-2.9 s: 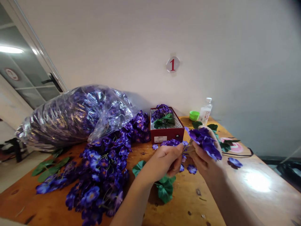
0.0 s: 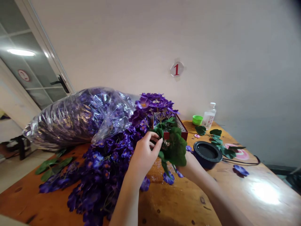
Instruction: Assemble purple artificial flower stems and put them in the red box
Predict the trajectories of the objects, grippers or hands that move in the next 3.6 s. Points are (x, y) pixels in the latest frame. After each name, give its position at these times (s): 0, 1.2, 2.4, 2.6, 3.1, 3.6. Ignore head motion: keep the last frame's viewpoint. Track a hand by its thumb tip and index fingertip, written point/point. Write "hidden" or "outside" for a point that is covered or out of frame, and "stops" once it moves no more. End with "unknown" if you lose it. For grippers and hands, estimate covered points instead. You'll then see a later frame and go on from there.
leafy stem with purple flowers: (166, 133) (170, 144) (168, 143) (176, 157) (176, 161) (176, 161)
purple flower cluster: hidden (206, 141) (228, 133) (236, 130) (197, 143) (197, 143)
left hand: (162, 139)/(160, 140) (162, 137)/(162, 141) (159, 137)/(157, 140) (172, 146)/(167, 150) (176, 154)/(170, 156) (176, 155)/(170, 157)
right hand: (172, 157)/(163, 149) (203, 141)/(204, 144) unknown

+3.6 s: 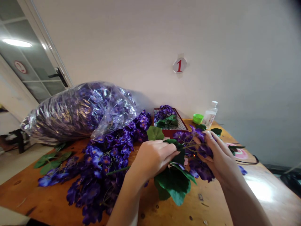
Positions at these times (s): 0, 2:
leafy stem with purple flowers: (179, 159) (168, 115)
left hand: (178, 153)/(172, 155) (136, 123)/(132, 118)
right hand: (205, 133)/(200, 137) (162, 157)/(164, 164)

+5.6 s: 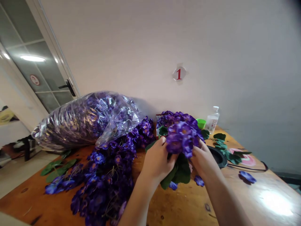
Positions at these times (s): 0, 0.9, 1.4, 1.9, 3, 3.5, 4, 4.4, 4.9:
leafy stem with purple flowers: (176, 149) (185, 159) (187, 154) (175, 153) (172, 152) (172, 152) (173, 157) (172, 167) (172, 168)
purple flower cluster: (182, 138) (222, 141) (250, 142) (243, 136) (210, 148) (213, 143) (238, 138) (192, 141) (189, 142)
left hand: (174, 150)/(176, 145) (188, 161)/(186, 152) (178, 149)/(176, 152) (168, 143)/(167, 149) (167, 145)/(165, 149) (166, 144)/(164, 148) (168, 149)/(166, 152) (173, 155)/(171, 157) (172, 155)/(170, 156)
right hand: (183, 142)/(182, 136) (204, 138)/(212, 139) (225, 134)/(224, 136) (228, 132)/(233, 131) (206, 144)/(206, 148) (208, 141)/(209, 145) (236, 129)/(236, 133) (192, 130)/(189, 139) (189, 132)/(186, 142)

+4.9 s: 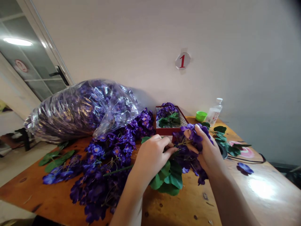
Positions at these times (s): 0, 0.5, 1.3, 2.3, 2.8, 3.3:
leafy stem with purple flowers: (174, 162) (175, 161) (174, 157) (176, 151) (177, 138) (169, 104)
purple flower cluster: (194, 136) (191, 136) (190, 133) (188, 131) hidden hidden
left hand: (174, 149)/(172, 150) (173, 149)/(171, 149) (171, 144)/(169, 145) (171, 141)/(174, 144) (168, 134)/(167, 136) (166, 100)/(165, 100)
right hand: (194, 125)/(191, 136) (193, 125)/(188, 135) (176, 140)/(181, 142) (177, 135)/(182, 139) (205, 129)/(208, 118) (280, 124)/(275, 124)

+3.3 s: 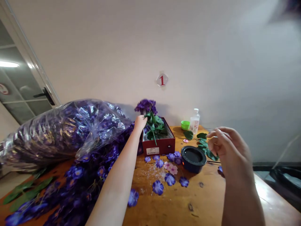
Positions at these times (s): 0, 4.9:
leafy stem with purple flowers: (150, 118) (149, 127)
right hand: (216, 131)/(215, 131) (194, 153)/(202, 144)

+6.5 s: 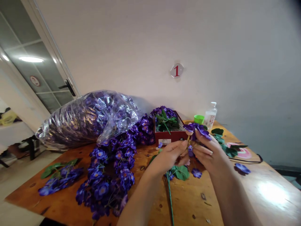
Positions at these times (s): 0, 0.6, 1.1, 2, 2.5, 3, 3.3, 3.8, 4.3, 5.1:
green leafy stem: (171, 171) (170, 165) (176, 147) (179, 155) (180, 152) (177, 149) (174, 149) (176, 145) (174, 148) (164, 155)
purple flower cluster: (196, 132) (224, 134) (207, 138) (211, 134) (214, 133) (214, 132) (213, 132) (211, 132) stops
single purple blossom: hidden hidden (162, 125) (170, 135) (167, 134) (167, 129) (165, 129) (162, 129) (165, 130) (155, 123)
left hand: (187, 141)/(181, 155) (166, 150)/(162, 152) (167, 132)/(168, 135) (168, 140)/(166, 141) (169, 139)/(168, 141) (167, 136)/(169, 133) (166, 135)/(168, 117) (166, 129)/(158, 123) (169, 129)/(167, 136) (157, 123)/(164, 136)
right hand: (196, 130)/(193, 134) (211, 134)/(223, 134) (203, 136)/(207, 138) (206, 134)/(211, 135) (208, 130)/(215, 132) (208, 129)/(214, 131) (207, 129)/(213, 131) (205, 129)/(212, 132) stops

